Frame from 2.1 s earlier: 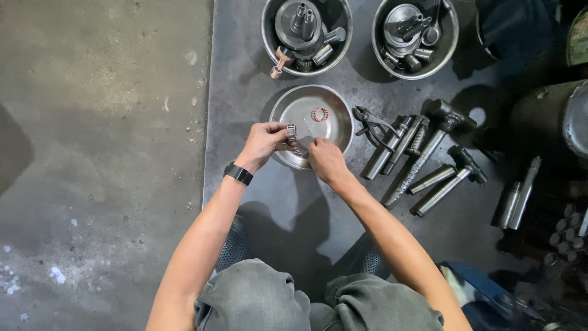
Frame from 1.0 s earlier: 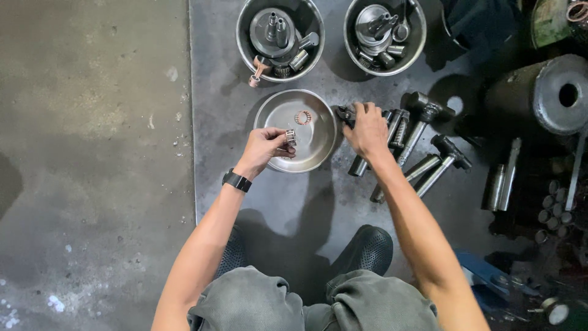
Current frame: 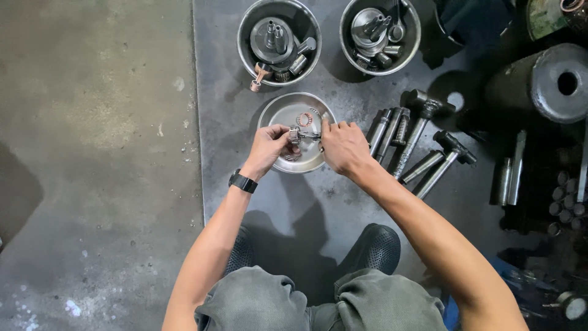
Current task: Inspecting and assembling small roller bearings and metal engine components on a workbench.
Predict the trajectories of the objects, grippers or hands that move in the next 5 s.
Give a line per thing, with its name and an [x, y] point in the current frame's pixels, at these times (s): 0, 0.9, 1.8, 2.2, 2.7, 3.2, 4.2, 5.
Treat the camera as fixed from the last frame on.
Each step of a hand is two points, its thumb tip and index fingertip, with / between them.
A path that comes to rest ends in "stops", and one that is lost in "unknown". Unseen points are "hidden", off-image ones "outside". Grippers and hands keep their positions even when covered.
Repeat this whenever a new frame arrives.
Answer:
silver roller bearing cage: [294, 134] [299, 135] [271, 138] [277, 142] [293, 144] [294, 146] [291, 145] [287, 140]
dark steel pliers: [313, 136] [316, 137] [354, 121] [354, 121] [354, 121] [354, 121] [354, 121] [363, 106]
left hand: [292, 131]/[296, 134] [295, 130]/[299, 129] [272, 136]/[275, 136] [275, 141]/[279, 138] [287, 142]/[292, 141] [286, 143]/[291, 144] [285, 142]/[291, 141] [284, 137]/[290, 140]
right hand: [330, 142]/[329, 117] [326, 144]/[334, 140] [301, 161]/[299, 157] [298, 156]/[302, 148] [293, 141]/[295, 140] [297, 142]/[296, 140] [295, 141]/[297, 136] [360, 115]/[366, 116]

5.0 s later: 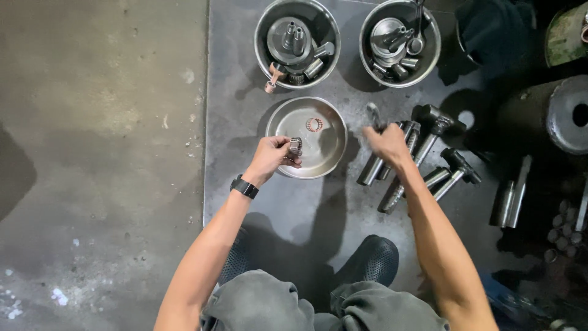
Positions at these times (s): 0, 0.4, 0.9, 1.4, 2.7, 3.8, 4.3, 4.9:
silver roller bearing cage: [295, 145] [302, 144] [300, 146] [300, 146] [298, 140] [306, 139] [303, 138] [301, 141]
dark steel pliers: [375, 118] [323, 145] [316, 150] [316, 150] [329, 145] [320, 150] [320, 151] [326, 148]
left hand: [293, 141]/[298, 145] [299, 141]/[304, 144] [299, 142]/[304, 145] [298, 142]/[303, 144] [295, 138]/[291, 135] [307, 146]/[308, 133] [302, 144]/[303, 132] [296, 136]/[301, 136]
right hand: [371, 126]/[376, 128] [329, 157]/[340, 149] [324, 158]/[337, 159] [322, 160]/[334, 156] [333, 154]/[339, 153] [324, 160]/[331, 164] [325, 161]/[328, 164] [331, 157]/[338, 154]

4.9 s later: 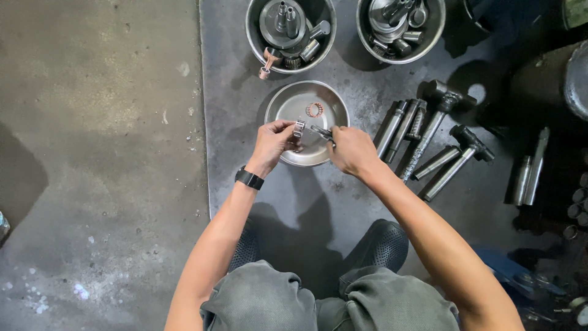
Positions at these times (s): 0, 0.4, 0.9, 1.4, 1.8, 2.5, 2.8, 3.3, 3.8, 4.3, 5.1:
silver roller bearing cage: [299, 129] [302, 130] [303, 136] [305, 129] [307, 132] [310, 131] [309, 131] [311, 133] [312, 132] [309, 127] [300, 134]
dark steel pliers: [324, 134] [318, 132] [320, 135] [328, 139] [323, 142] [324, 141] [324, 140] [325, 141] [326, 141] [333, 138] [334, 126]
left hand: [293, 124]/[299, 124] [298, 127]/[301, 130] [301, 131]/[304, 133] [304, 135]/[300, 124] [303, 131]/[306, 124] [307, 131]/[310, 124] [305, 132]/[310, 125] [306, 131]/[310, 124] [308, 131]/[311, 123] [306, 128]/[308, 121] [297, 129]/[303, 126]
right hand: [330, 143]/[338, 139] [326, 144]/[335, 136] [325, 144]/[337, 141] [333, 149]/[340, 152] [326, 151]/[334, 151] [328, 151]/[336, 152] [328, 151]/[336, 153] [328, 151]/[336, 149] [329, 150]/[335, 154] [333, 145]/[332, 140] [334, 131]/[337, 131]

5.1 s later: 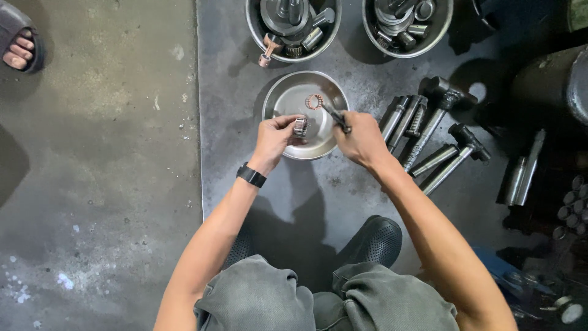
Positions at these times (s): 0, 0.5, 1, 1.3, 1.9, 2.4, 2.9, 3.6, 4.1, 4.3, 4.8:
silver roller bearing cage: [300, 125] [304, 128] [310, 127] [284, 123] [273, 132] [290, 133] [294, 133] [300, 133] [304, 136] [302, 137] [308, 133]
dark steel pliers: [337, 119] [322, 132] [328, 132] [371, 93] [364, 101] [364, 101] [364, 101] [364, 101] [364, 101] [367, 98] [328, 134]
left hand: [297, 120]/[303, 117] [300, 123]/[305, 118] [304, 123]/[309, 119] [288, 119]/[287, 117] [269, 129]/[274, 124] [288, 130]/[294, 125] [290, 128]/[295, 125] [295, 130]/[300, 126] [300, 131]/[307, 126] [300, 131]/[304, 131] [305, 128]/[309, 133]
right hand: [336, 124]/[339, 124] [331, 143]/[335, 132] [337, 146]/[344, 140] [381, 111]/[386, 100] [301, 144]/[302, 137] [301, 130]/[300, 124] [316, 132]/[318, 126] [310, 131]/[309, 125] [363, 115]/[372, 94] [370, 112]/[381, 103] [338, 144]/[343, 130]

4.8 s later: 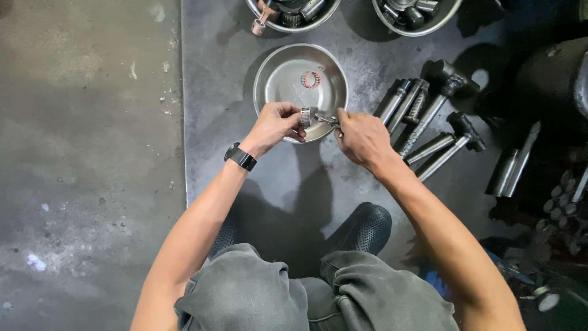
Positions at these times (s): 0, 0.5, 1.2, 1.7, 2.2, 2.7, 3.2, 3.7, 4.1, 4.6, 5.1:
silver roller bearing cage: [306, 117] [305, 118] [303, 109] [277, 108] [286, 109] [288, 109] [301, 114] [292, 109] [294, 109] [308, 115] [291, 108]
dark steel pliers: [328, 120] [324, 119] [327, 105] [374, 86] [374, 86] [374, 86] [374, 86] [374, 86] [374, 86] [374, 86] [366, 80]
shallow steel pan: [300, 93] [300, 93] [300, 93] [301, 100] [320, 97] stops
left hand: [303, 112]/[306, 117] [302, 112]/[304, 117] [301, 103]/[303, 106] [281, 104]/[284, 105] [287, 106]/[290, 102] [286, 106]/[294, 104] [297, 110]/[304, 109] [289, 104]/[295, 105] [291, 106]/[298, 105] [299, 112]/[304, 111] [290, 104]/[294, 109]
right hand: [336, 131]/[342, 116] [331, 128]/[345, 122] [346, 118]/[348, 109] [334, 105]/[350, 93] [313, 125]/[317, 122] [317, 124]/[323, 116] [304, 108]/[309, 105] [312, 132]/[320, 123] [318, 108]/[319, 103] [309, 108]/[312, 106] [370, 109]/[378, 78]

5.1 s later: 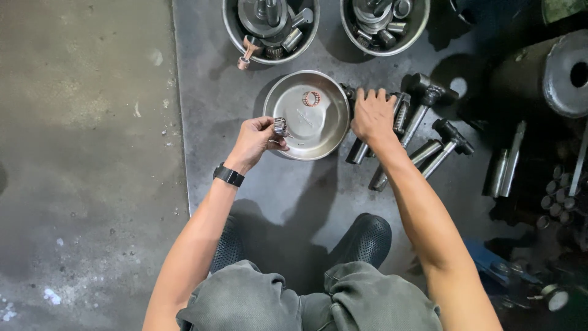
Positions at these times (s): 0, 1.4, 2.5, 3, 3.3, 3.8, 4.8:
silver roller bearing cage: [280, 126] [292, 121] [274, 122] [276, 126] [284, 129] [276, 129] [294, 130]
dark steel pliers: [350, 94] [311, 123] [358, 100] stops
left hand: [279, 123]/[283, 127] [289, 119]/[294, 121] [272, 119]/[278, 120] [276, 123]/[283, 121] [282, 126]/[290, 125] [275, 123]/[281, 124] [288, 126]/[293, 129]
right hand: [358, 121]/[362, 91] [319, 134]/[331, 126] [326, 130]/[324, 128] [302, 127]/[302, 121] [292, 126]/[292, 121] [293, 141]/[295, 135] [297, 122]/[299, 120]

